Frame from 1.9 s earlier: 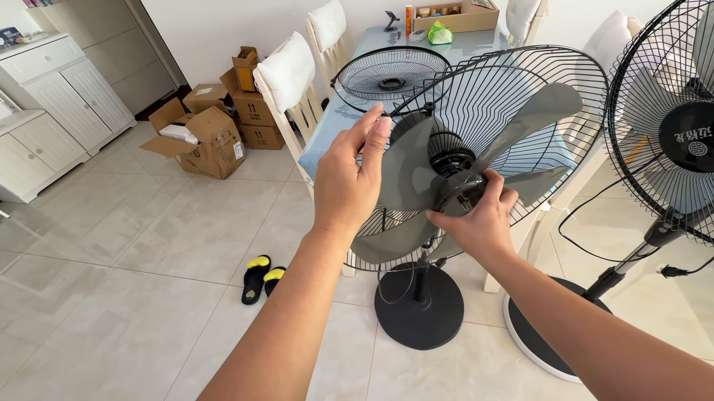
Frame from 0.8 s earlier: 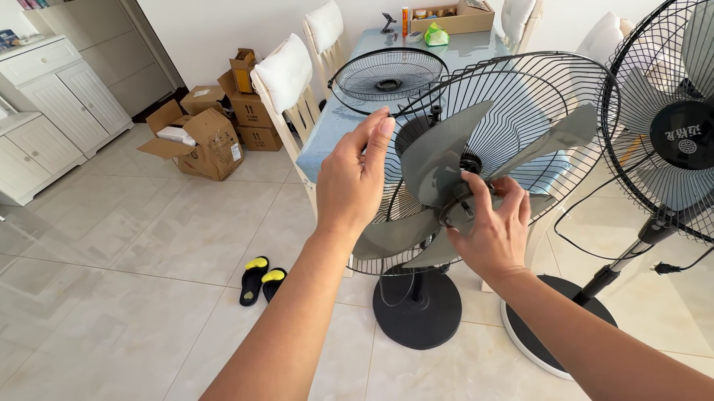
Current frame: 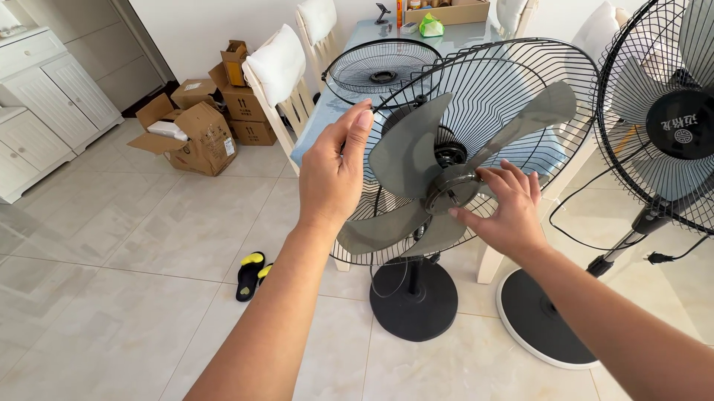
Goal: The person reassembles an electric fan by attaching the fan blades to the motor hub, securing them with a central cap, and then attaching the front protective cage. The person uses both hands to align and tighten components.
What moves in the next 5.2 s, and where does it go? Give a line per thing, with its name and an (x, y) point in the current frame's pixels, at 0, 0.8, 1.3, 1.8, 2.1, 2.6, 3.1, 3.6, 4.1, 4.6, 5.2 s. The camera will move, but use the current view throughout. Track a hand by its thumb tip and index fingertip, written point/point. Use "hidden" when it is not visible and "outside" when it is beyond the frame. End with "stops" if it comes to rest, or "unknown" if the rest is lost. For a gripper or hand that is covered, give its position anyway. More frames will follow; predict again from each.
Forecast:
grey plastic fan blade assembly: (453, 189) (452, 190) (450, 184) (456, 179) (452, 178) (450, 174) (447, 176) (447, 179) (447, 182) (446, 188) (454, 182)
left hand: (366, 117)/(367, 106) (373, 113)/(373, 101) (435, 201)/(424, 204) (436, 189)/(438, 161) (427, 179)/(429, 139) (437, 164)/(433, 150) (418, 160)/(413, 135) (417, 158)/(420, 132) (412, 156)/(418, 136) (407, 158)/(413, 138) (435, 184)/(444, 160)
right hand: (455, 215)/(479, 174) (458, 210)/(478, 174) (457, 201)/(475, 161) (441, 206)/(480, 172) (436, 185)/(481, 161) (426, 186)/(464, 162) (417, 187)/(463, 166) (417, 191)/(463, 162) (417, 194)/(462, 167) (418, 198)/(461, 163) (428, 196)/(469, 166)

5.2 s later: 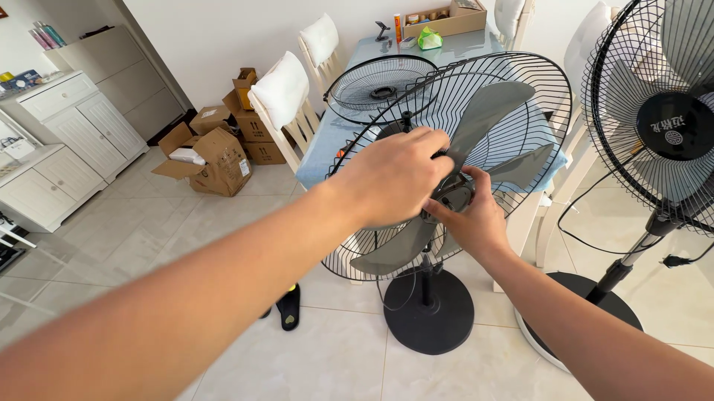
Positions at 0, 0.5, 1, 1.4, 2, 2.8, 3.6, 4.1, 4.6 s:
left hand: (425, 196)/(432, 172) (375, 121)/(369, 105) (377, 120)/(374, 103) (378, 117)/(375, 104) (375, 120)/(371, 105) (381, 113)/(376, 99) (381, 114)/(378, 103) (380, 121)/(381, 108) (384, 112)/(379, 100)
right hand: (426, 208)/(467, 174) (417, 221)/(471, 172) (446, 190)/(436, 209) (437, 193)/(449, 208) (452, 218)/(491, 185) (428, 215)/(482, 177) (433, 208)/(488, 188) (428, 210)/(485, 186) (429, 221)/(481, 178)

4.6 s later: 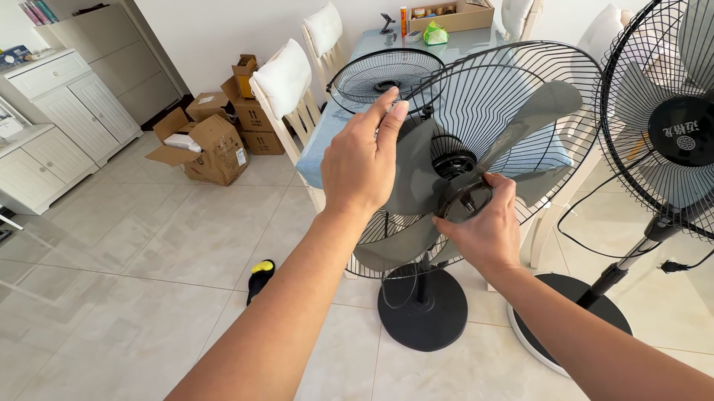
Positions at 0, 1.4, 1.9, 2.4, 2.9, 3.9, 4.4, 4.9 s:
black pedestal fan with rear cage only: (452, 163) (449, 161) (436, 164) stops
left hand: (401, 107)/(394, 95) (402, 116)/(395, 99) (482, 224)/(466, 218) (420, 188)/(426, 184) (422, 188)/(427, 188) (429, 202)/(433, 202) (417, 213)/(428, 213) (412, 221)/(428, 228)
right hand: (436, 221)/(491, 180) (470, 201)/(470, 212) (472, 196)/(466, 216) (461, 204)/(455, 218) (464, 208)/(468, 214) (472, 218)/(472, 223) (470, 213)/(466, 227) (472, 204)/(458, 217)

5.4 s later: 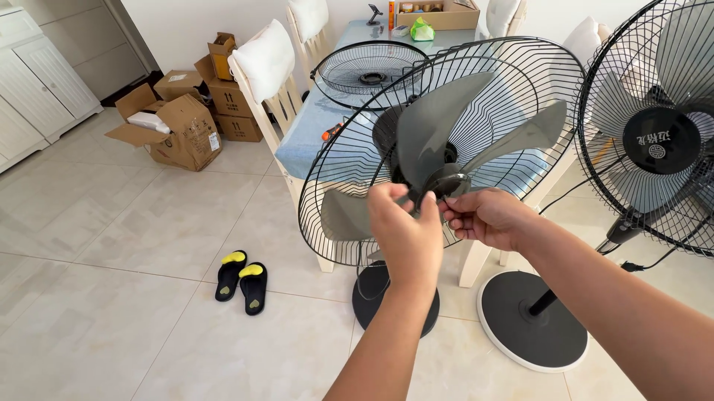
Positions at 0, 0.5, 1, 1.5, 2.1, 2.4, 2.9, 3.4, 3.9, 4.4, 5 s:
grey plastic fan blade assembly: (445, 186) (448, 190) (449, 190) (451, 186) (443, 189) (445, 187) (448, 183) (438, 193) (441, 193) (438, 190) (420, 191)
left hand: (430, 193)/(401, 186) (435, 190)/(414, 184) (436, 204)/(425, 193) (442, 185)/(440, 175) (428, 205)/(421, 189) (429, 202)/(420, 182) (438, 184)/(429, 169) (419, 177)/(410, 180) (441, 219)/(441, 229) (449, 198)/(442, 207) (426, 199)/(425, 203)
right hand: (452, 199)/(443, 208) (452, 199)/(439, 211) (447, 206)/(446, 217) (452, 214)/(455, 216) (444, 203)/(447, 217) (445, 200)/(437, 210) (441, 202)/(439, 212) (498, 177)/(511, 206) (480, 182)/(484, 160) (488, 173)/(487, 167) (476, 180)/(472, 175)

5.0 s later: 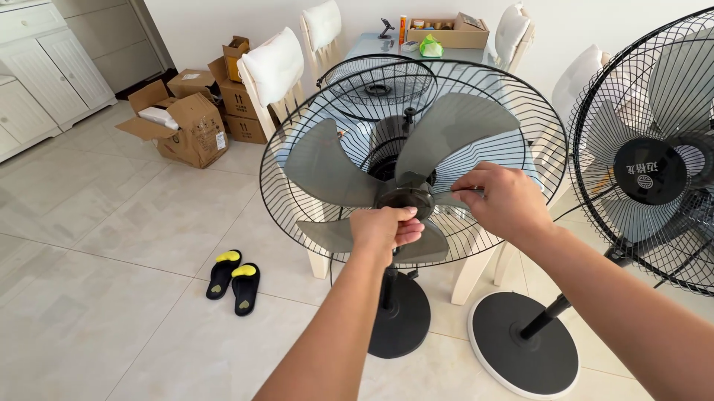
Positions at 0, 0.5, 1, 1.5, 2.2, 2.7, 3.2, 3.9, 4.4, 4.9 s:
grey plastic fan blade assembly: (405, 202) (408, 203) (409, 201) (409, 203) (415, 207) (415, 207) (415, 207) (401, 209) (373, 187) (323, 171)
black pedestal fan with rear cage only: (399, 165) (399, 165) (399, 165) (399, 165) (399, 165) (399, 165) (399, 165) (389, 176) (374, 169) (332, 148)
left hand: (411, 209)/(410, 213) (420, 209)/(415, 217) (420, 210)/(419, 215) (423, 207)/(421, 215) (250, 184)/(261, 208) (311, 149)/(300, 130) (369, 188)/(379, 118) (385, 128)/(400, 157) (379, 119)/(400, 146) (351, 115)/(363, 145)
right hand: (458, 194)/(456, 189) (464, 191)/(458, 187) (463, 188)/(461, 186) (465, 194)/(461, 177) (452, 266)/(451, 244) (422, 238)/(461, 214) (398, 240)/(461, 216) (386, 232)/(454, 216) (369, 205)/(419, 189) (323, 185)/(371, 174)

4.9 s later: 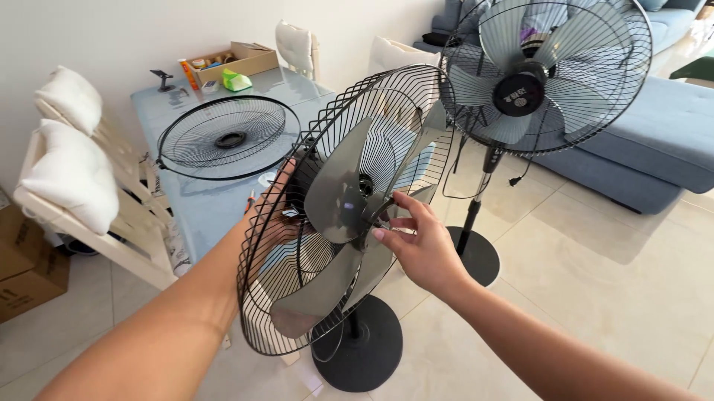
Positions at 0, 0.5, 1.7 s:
grey plastic fan blade assembly: (370, 221) (354, 240) (368, 239)
black pedestal fan with rear cage only: (339, 198) (322, 216) (342, 212)
left hand: (306, 159)/(326, 183) (305, 182)/(318, 207) (160, 298)/(167, 308)
right hand: (377, 234)/(398, 195) (370, 249)/(386, 216) (388, 241)/(385, 210)

